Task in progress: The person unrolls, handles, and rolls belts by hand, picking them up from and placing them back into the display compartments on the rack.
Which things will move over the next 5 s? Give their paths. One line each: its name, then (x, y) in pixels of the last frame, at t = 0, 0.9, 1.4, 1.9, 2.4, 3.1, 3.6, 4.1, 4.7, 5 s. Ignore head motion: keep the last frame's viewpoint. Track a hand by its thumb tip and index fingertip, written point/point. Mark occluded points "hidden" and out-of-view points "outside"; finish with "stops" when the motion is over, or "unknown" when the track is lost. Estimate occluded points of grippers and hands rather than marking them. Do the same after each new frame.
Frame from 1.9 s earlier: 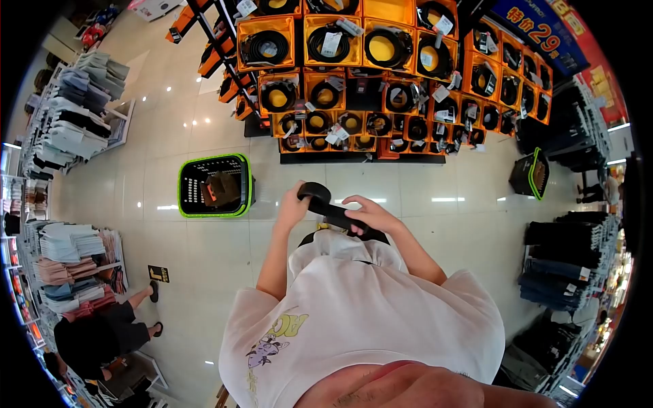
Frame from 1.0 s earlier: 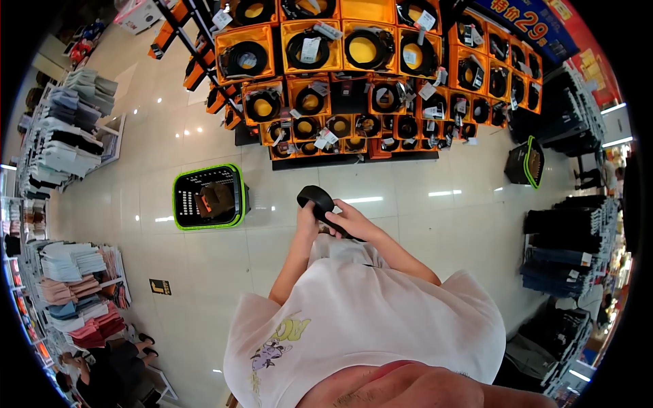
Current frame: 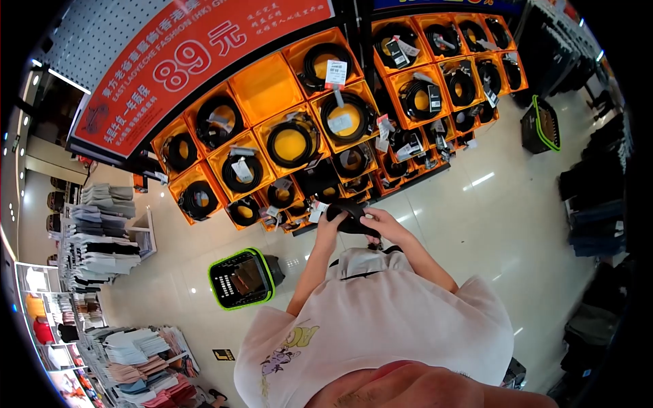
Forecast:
black leather belt: (347, 215) (377, 226) (356, 218) (329, 221) (352, 229) (326, 274) (323, 303) (316, 293) (322, 278) (309, 227)
left hand: (344, 213)/(341, 204) (368, 216)/(381, 190) (351, 209)/(342, 195) (317, 218)/(318, 204) (347, 223)/(341, 202) (315, 270)/(319, 262) (316, 305)/(323, 297) (305, 292)/(307, 284) (309, 279)/(293, 258) (299, 236)/(288, 220)
right hand: (361, 218)/(357, 221) (373, 206)/(373, 213) (369, 215)/(364, 212) (379, 220)/(374, 219) (361, 224)/(364, 230) (350, 278)/(342, 277) (325, 295)/(312, 284) (304, 298)/(303, 274) (319, 283)/(302, 264) (306, 241)/(304, 213)

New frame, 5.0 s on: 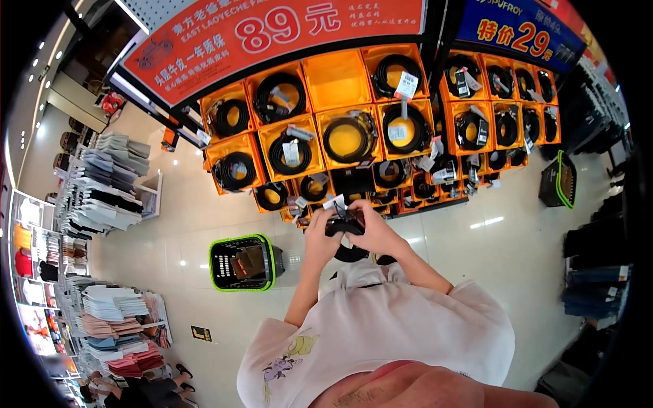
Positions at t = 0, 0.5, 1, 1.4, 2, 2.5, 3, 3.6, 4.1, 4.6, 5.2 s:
black leather belt: (346, 224) (340, 95) (340, 86) stops
black leather belt: (271, 195) (271, 195) (271, 195) (271, 195) (271, 195) (271, 195) (266, 198) (268, 218) (263, 250) (254, 287) (274, 307)
left hand: (339, 231)/(334, 212) (338, 83)/(315, 72) (338, 75)/(326, 66) (341, 80)/(337, 65) (271, 199)/(270, 194) (280, 240)/(278, 239) (256, 257)/(255, 255) (244, 249)/(244, 242) (244, 252)/(254, 250) (236, 292)/(244, 287) (244, 326)/(253, 326)
right hand: (347, 236)/(351, 209) (368, 160)/(360, 158) (384, 143)/(379, 145) (368, 139)/(363, 142) (329, 165)/(324, 163) (291, 210)/(289, 200) (264, 194)/(272, 185) (265, 214)/(277, 198) (268, 246)/(276, 242) (316, 313)/(315, 308) (338, 331)/(343, 328)

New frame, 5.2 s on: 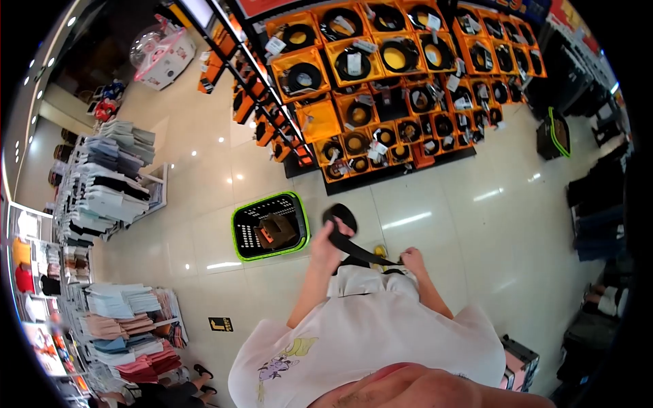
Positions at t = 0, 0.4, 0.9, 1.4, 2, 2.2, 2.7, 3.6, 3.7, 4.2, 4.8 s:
black leather belt: (340, 224) (327, 239) (287, 249) (312, 266) (289, 262) (312, 262) (293, 264) (315, 245) (315, 249) (341, 258) (340, 267)
left hand: (329, 221)/(338, 221) (323, 239)/(328, 234) (268, 248)/(280, 243) (293, 263)/(304, 261) (266, 255)/(275, 251) (293, 255)/(301, 253) (268, 255)/(277, 251) (299, 258)/(302, 246) (306, 259)/(313, 255) (332, 267)/(333, 247) (341, 282)/(333, 257)
right hand: (401, 255)/(403, 253) (340, 258)/(346, 241) (340, 270)/(344, 263) (341, 288)/(347, 293) (349, 283)/(360, 292) (337, 286)/(348, 295) (347, 286)/(357, 295) (364, 265)/(373, 274) (358, 265)/(367, 273) (344, 271)/(347, 265) (342, 270)/(337, 271)

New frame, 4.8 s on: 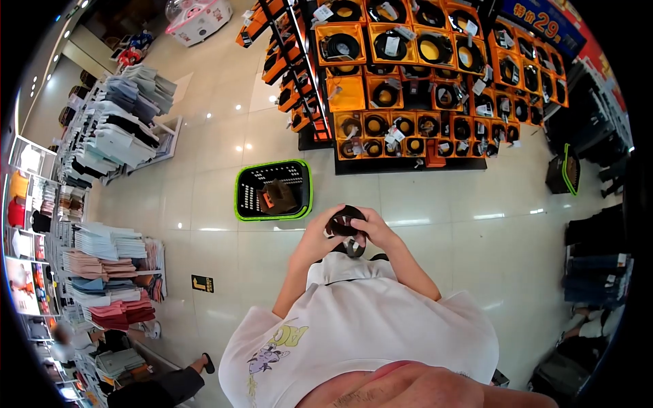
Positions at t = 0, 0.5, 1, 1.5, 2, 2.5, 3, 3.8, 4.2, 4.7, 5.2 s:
black leather belt: (346, 221) (336, 210) (360, 201) (359, 201) (318, 212) (335, 172) (355, 116) (342, 88) (361, 99) (348, 97) (350, 98)
left hand: (345, 235)/(342, 207) (336, 215)/(327, 196) (360, 205)/(351, 182) (357, 217)/(358, 187) (321, 217)/(316, 195) (334, 169)/(328, 152) (352, 129)/(355, 103) (347, 87)/(349, 79) (361, 101)/(366, 87) (340, 99)/(350, 91) (351, 101)/(354, 91)
right hand: (350, 220)/(344, 222) (346, 223)/(345, 199) (359, 207)/(362, 195) (348, 208)/(352, 194) (314, 230)/(315, 204) (332, 184)/(331, 181) (351, 118)/(348, 140) (349, 88)/(339, 107) (364, 93)/(357, 108) (353, 89)/(342, 101) (353, 87)/(347, 98)

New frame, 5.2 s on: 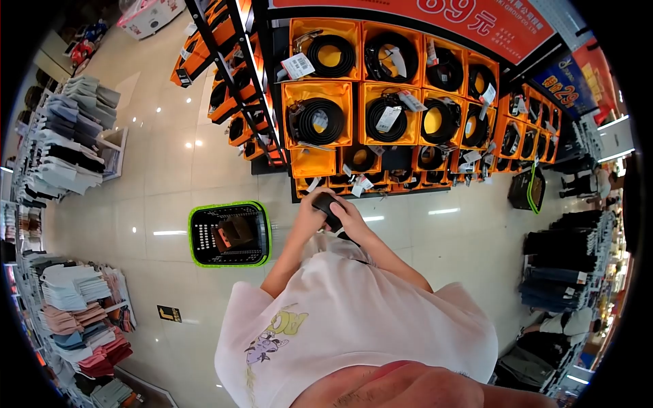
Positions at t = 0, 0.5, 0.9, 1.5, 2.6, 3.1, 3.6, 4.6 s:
black leather belt: (326, 207) (331, 218) (337, 215) (336, 220) (336, 210) (334, 218) (334, 210) (332, 215)
right hand: (334, 200)/(323, 205) (340, 214)/(337, 228) (338, 210)/(334, 217) (345, 216)/(341, 227) (346, 208)/(334, 214) (341, 215)/(336, 223) (345, 213)/(330, 207) (341, 221)/(334, 223)

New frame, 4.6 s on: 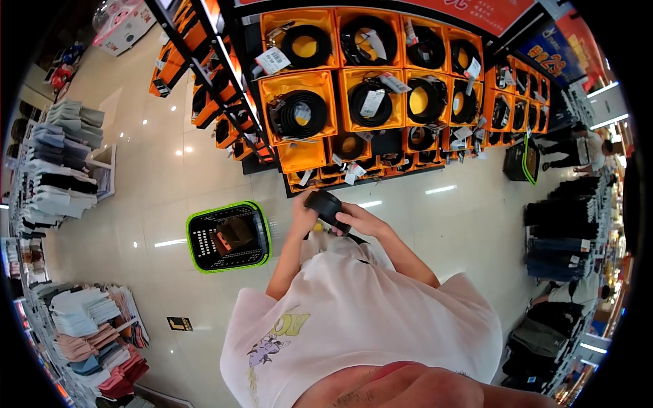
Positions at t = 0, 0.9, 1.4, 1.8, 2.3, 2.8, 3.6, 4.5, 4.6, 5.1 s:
black leather belt: (325, 207) (333, 203) (364, 208) (383, 219) (417, 238) (409, 272) (415, 281) (418, 288) (419, 288) (402, 273)
left hand: (316, 201)/(323, 196) (323, 195)/(327, 187) (361, 202)/(369, 187) (375, 213)/(382, 207) (408, 234)/(418, 220) (404, 269)/(408, 262) (405, 275)/(413, 268) (410, 287)/(417, 278) (412, 287)/(420, 278) (402, 274)/(397, 271)
right hand: (335, 212)/(329, 214) (343, 207)/(338, 218) (371, 206)/(358, 222) (394, 224)/(381, 233) (427, 238)/(411, 248) (424, 272)/(415, 279) (426, 280)/(413, 292) (425, 279)/(411, 292) (425, 280)/(411, 291) (420, 264)/(398, 271)

